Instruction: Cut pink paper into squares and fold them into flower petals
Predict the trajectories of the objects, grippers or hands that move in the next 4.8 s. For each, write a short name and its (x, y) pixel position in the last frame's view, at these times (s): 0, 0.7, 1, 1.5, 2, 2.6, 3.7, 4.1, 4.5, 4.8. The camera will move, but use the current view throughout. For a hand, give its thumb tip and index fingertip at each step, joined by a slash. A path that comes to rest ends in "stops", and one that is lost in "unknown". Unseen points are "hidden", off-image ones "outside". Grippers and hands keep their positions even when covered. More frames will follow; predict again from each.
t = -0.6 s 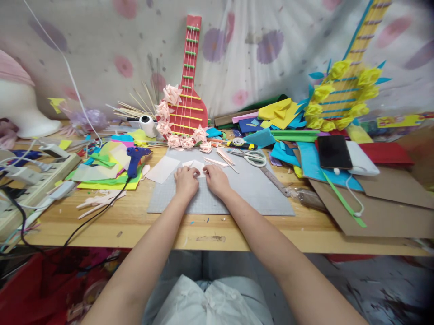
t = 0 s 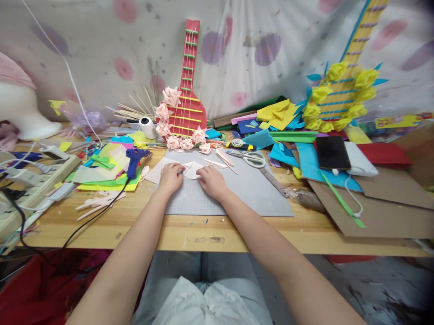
small pale pink paper petal piece: (193, 170) (197, 170) (199, 171) (199, 171) (199, 170) (199, 170) (199, 170) (201, 172) (204, 178) (205, 179)
left hand: (179, 174)/(185, 170) (188, 176)/(193, 171) (193, 179)/(196, 172) (194, 175)/(192, 169) (193, 174)/(191, 167) (194, 175)/(194, 174) (189, 176)/(196, 173) (196, 169)/(192, 160) (198, 176)/(198, 168) (205, 174)/(209, 169)
right hand: (200, 180)/(196, 176) (209, 177)/(202, 173) (209, 177)/(204, 173) (208, 174)/(206, 170) (208, 174)/(206, 172) (206, 173)/(205, 173) (210, 175)/(205, 174) (220, 170)/(216, 166) (222, 169)/(219, 165) (224, 168)/(222, 164)

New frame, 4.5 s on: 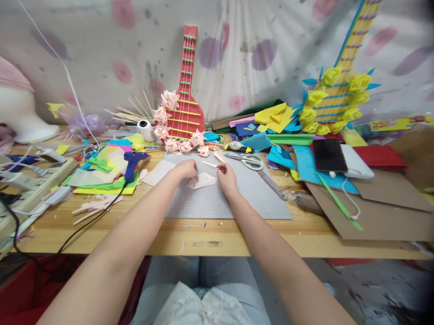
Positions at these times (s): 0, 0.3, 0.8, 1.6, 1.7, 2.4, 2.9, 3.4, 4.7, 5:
small pale pink paper petal piece: (202, 181) (204, 182) (204, 181) (195, 166) (194, 164) (199, 175) stops
left hand: (196, 179)/(196, 170) (203, 176)/(207, 171) (203, 179)/(207, 175) (191, 166)/(193, 161) (190, 167)/(190, 161) (191, 180)/(195, 173) (194, 176)/(193, 172) (193, 176)/(190, 170) (193, 178)/(195, 177) (198, 178)/(197, 178)
right hand: (220, 171)/(217, 168) (222, 170)/(220, 167) (223, 170)/(221, 167) (221, 169)/(219, 166) (214, 172)/(212, 166) (209, 178)/(204, 174) (206, 176)/(207, 173) (207, 176)/(206, 172) (208, 176)/(205, 175) (204, 177)/(205, 176)

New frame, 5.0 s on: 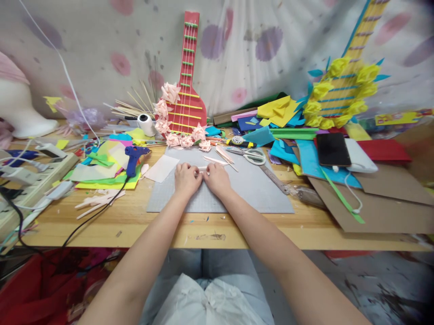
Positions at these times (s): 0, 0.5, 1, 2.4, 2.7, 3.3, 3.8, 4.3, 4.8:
left hand: (200, 173)/(199, 173) (190, 175)/(196, 174) (198, 168)/(197, 163) (195, 175)/(196, 174) (197, 174)/(195, 173) (203, 160)/(205, 165) (206, 162)/(206, 167) (204, 163)/(203, 167) (202, 163)/(200, 167)

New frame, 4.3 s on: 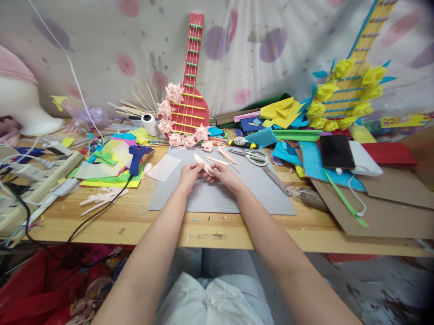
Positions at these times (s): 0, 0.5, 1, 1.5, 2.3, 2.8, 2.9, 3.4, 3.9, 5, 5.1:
small pale pink paper petal piece: (203, 164) (202, 164) (200, 165) (196, 165) (197, 167) (194, 166) (195, 166) (198, 170) (203, 173) (207, 173) (207, 171)
left hand: (206, 163)/(205, 167) (205, 163)/(203, 167) (206, 165)/(205, 165) (201, 163)/(199, 163) (196, 163)/(194, 162) (205, 167)/(198, 163) (204, 166)/(195, 162) (193, 161)/(186, 159) (201, 167)/(195, 156) (202, 173)/(203, 174) (199, 172)/(200, 173)
right hand: (206, 170)/(208, 171) (204, 169)/(205, 173) (201, 170)/(204, 175) (202, 168)/(204, 173) (205, 171)/(210, 174) (200, 171)/(202, 177) (201, 171)/(203, 178) (204, 174)/(206, 180) (208, 172)/(208, 176) (212, 169)/(212, 171) (214, 168)/(214, 170)

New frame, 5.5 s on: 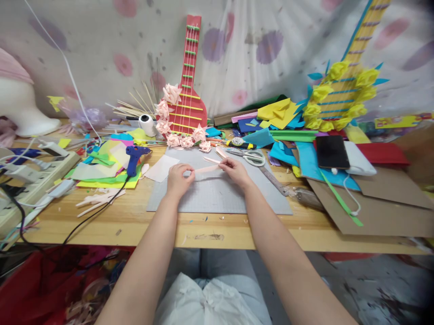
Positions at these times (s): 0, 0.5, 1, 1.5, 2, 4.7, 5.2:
small pale pink paper petal piece: (205, 170) (215, 162) stops
long pink paper strip: hidden hidden hidden hidden hidden (250, 134) (237, 132)
left hand: (192, 172)/(194, 172) (183, 167)/(184, 167) (182, 162)/(183, 162) (220, 140)/(222, 135) (241, 124)/(242, 123) (249, 128)/(247, 125) (229, 122)/(226, 118)
right hand: (220, 165)/(221, 166) (228, 156)/(233, 151) (237, 153)/(233, 152) (250, 134)/(246, 133) (247, 137)/(247, 138) (256, 133)/(254, 130) (256, 131)/(255, 130)

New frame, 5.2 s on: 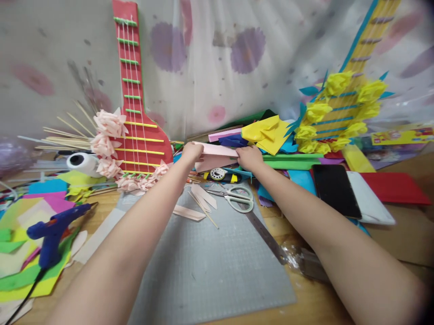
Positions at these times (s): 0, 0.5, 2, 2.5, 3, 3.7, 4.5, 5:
long pink paper strip: (217, 156) (203, 157) (197, 193) (209, 195) (229, 217) (231, 222) stops
left hand: (205, 150)/(201, 145) (179, 131)/(178, 129) (167, 81)/(177, 80) (180, 257)/(184, 234) (178, 265)/(181, 243) (181, 220)/(187, 210) (182, 209)/(184, 208) (175, 212)/(180, 207)
right hand: (239, 157)/(238, 154) (236, 149)/(235, 152) (197, 181)/(194, 172) (231, 168)/(231, 162) (249, 203)/(245, 195) (205, 203)/(207, 189) (202, 178)/(206, 168) (189, 212)/(189, 204)

